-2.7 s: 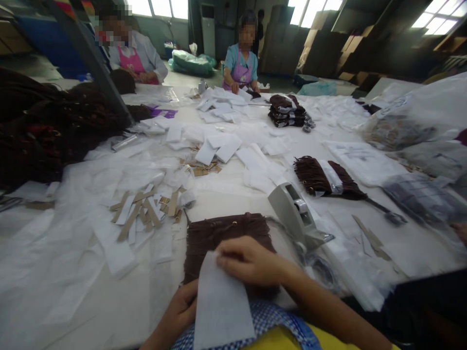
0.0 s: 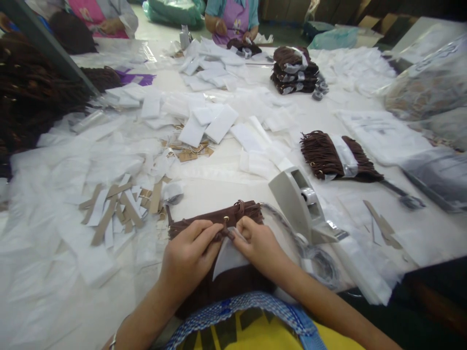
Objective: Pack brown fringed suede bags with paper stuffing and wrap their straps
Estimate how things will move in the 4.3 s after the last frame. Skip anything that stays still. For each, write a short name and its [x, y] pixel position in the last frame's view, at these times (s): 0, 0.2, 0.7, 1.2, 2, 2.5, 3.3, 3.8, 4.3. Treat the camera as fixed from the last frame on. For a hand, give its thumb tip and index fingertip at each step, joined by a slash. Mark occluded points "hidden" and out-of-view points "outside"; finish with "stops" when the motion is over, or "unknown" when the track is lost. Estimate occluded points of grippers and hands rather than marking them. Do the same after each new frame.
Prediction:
brown fringed suede bag: [219, 253] [218, 256] [220, 255] [219, 273] stops
white paper sheet: [229, 257] [230, 262] [220, 245] [221, 247] [220, 256] [218, 265] [218, 254] [214, 262] [209, 262]
left hand: [216, 236]/[222, 226] [217, 234]/[222, 226] [217, 251]/[226, 240] [200, 245]/[196, 242] [217, 253]/[211, 247] [214, 257]/[211, 252] [219, 273]/[224, 253] [210, 267]/[204, 253] [216, 266]/[204, 250]
right hand: [235, 235]/[238, 238] [229, 241]/[234, 244] [230, 223]/[226, 237] [225, 234]/[223, 234] [226, 250]/[224, 246] [226, 261]/[220, 255] [221, 256]/[225, 259] [225, 256]/[217, 260] [328, 222]/[319, 214]

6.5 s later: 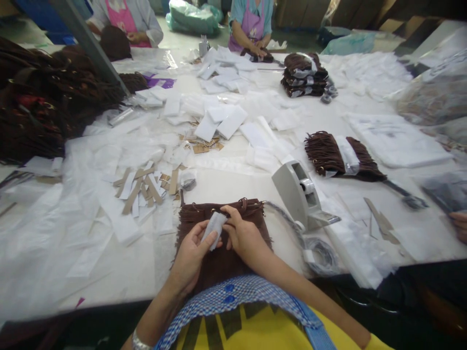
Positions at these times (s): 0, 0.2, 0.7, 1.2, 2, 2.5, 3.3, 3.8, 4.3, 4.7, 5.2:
brown fringed suede bag: [221, 241] [221, 241] [221, 241] [221, 241] [221, 241] [221, 241] [221, 241] [221, 241] [225, 250] [227, 246] [226, 242]
white paper sheet: [214, 229] [223, 232] [227, 231] [228, 232] [221, 233] [220, 232] [221, 232] [226, 237] stops
coiled bag strap in clear wrap: [320, 256] [320, 256] [320, 256] [320, 256] [320, 256] [320, 256] [320, 256] [323, 259] [319, 194] [220, 202] [228, 207]
left hand: [220, 233]/[219, 222] [226, 234]/[223, 223] [227, 236]/[219, 222] [227, 235]/[219, 222] [226, 243]/[219, 223] [225, 244]/[221, 224] [225, 240]/[217, 222] [219, 209]/[217, 196] [220, 211]/[227, 210] [221, 222]/[237, 221] [217, 218]/[229, 215]
right hand: [227, 229]/[219, 211] [232, 235]/[224, 210] [338, 207]/[325, 211] [357, 224]/[350, 226] [223, 237]/[227, 246] [228, 238]/[230, 237] [222, 242]/[229, 206] [328, 257]/[339, 267] [333, 187]/[321, 166] [220, 195]/[205, 201] [234, 204]/[221, 210]

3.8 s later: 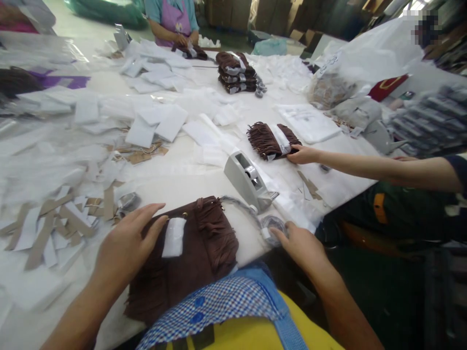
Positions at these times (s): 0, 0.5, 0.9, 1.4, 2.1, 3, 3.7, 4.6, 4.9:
brown fringed suede bag: [184, 258] [182, 260] [184, 255] [185, 253] [182, 252] [187, 251] [185, 242] [181, 226] [181, 226]
coiled bag strap in clear wrap: [274, 230] [245, 179] [168, 211] [180, 213] hidden hidden hidden hidden hidden
left hand: [163, 219]/[161, 206] [167, 221]/[177, 217] [169, 233]/[188, 225] [163, 230]/[178, 222] [163, 215]/[170, 209] [153, 212]/[154, 197] [192, 256]/[188, 237] [203, 265]/[195, 235] [187, 265]/[194, 235]
right hand: [277, 227]/[287, 232] [256, 169]/[243, 154] [166, 204]/[149, 216] [185, 209]/[171, 219] [174, 198]/[180, 201] [178, 206]/[187, 202] [220, 272]/[210, 259] [215, 270]/[205, 269] [280, 186]/[280, 182]

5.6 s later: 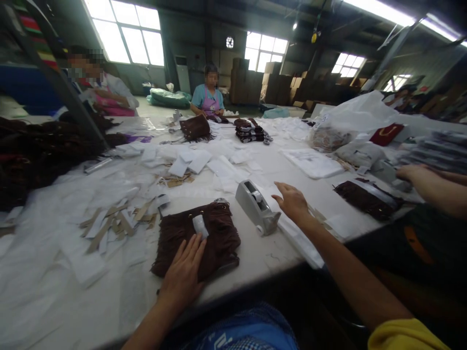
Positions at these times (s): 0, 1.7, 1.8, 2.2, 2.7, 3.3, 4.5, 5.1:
long translucent wrapping strip: hidden hidden hidden hidden [300, 234] [296, 222] [206, 216] [200, 223]
right hand: [274, 194]/[273, 184] outside outside [245, 173]/[245, 175] [279, 215]/[281, 213] [281, 209]/[285, 203] [196, 227]/[192, 216] [194, 225]/[193, 210]

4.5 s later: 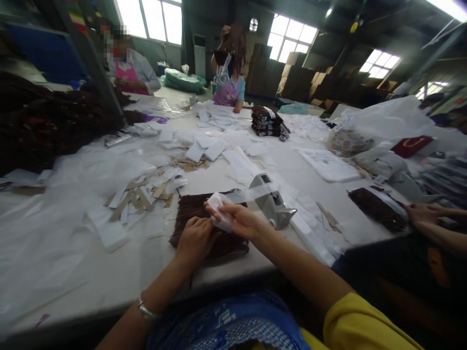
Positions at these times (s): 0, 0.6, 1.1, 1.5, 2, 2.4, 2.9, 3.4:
long translucent wrapping strip: [228, 202] [219, 208] [218, 208] [218, 211] [215, 214] [214, 214] [215, 219] [217, 231]
left hand: [218, 231]/[216, 226] [213, 232]/[214, 222] [214, 227]/[219, 214] [215, 229]/[219, 226] stops
right hand: [218, 211]/[214, 201] [213, 209]/[212, 195] [211, 208]/[212, 193] [210, 205]/[213, 190] [204, 186]/[199, 177] [207, 176]/[206, 170] [217, 173]/[205, 163] [220, 190]/[213, 192]

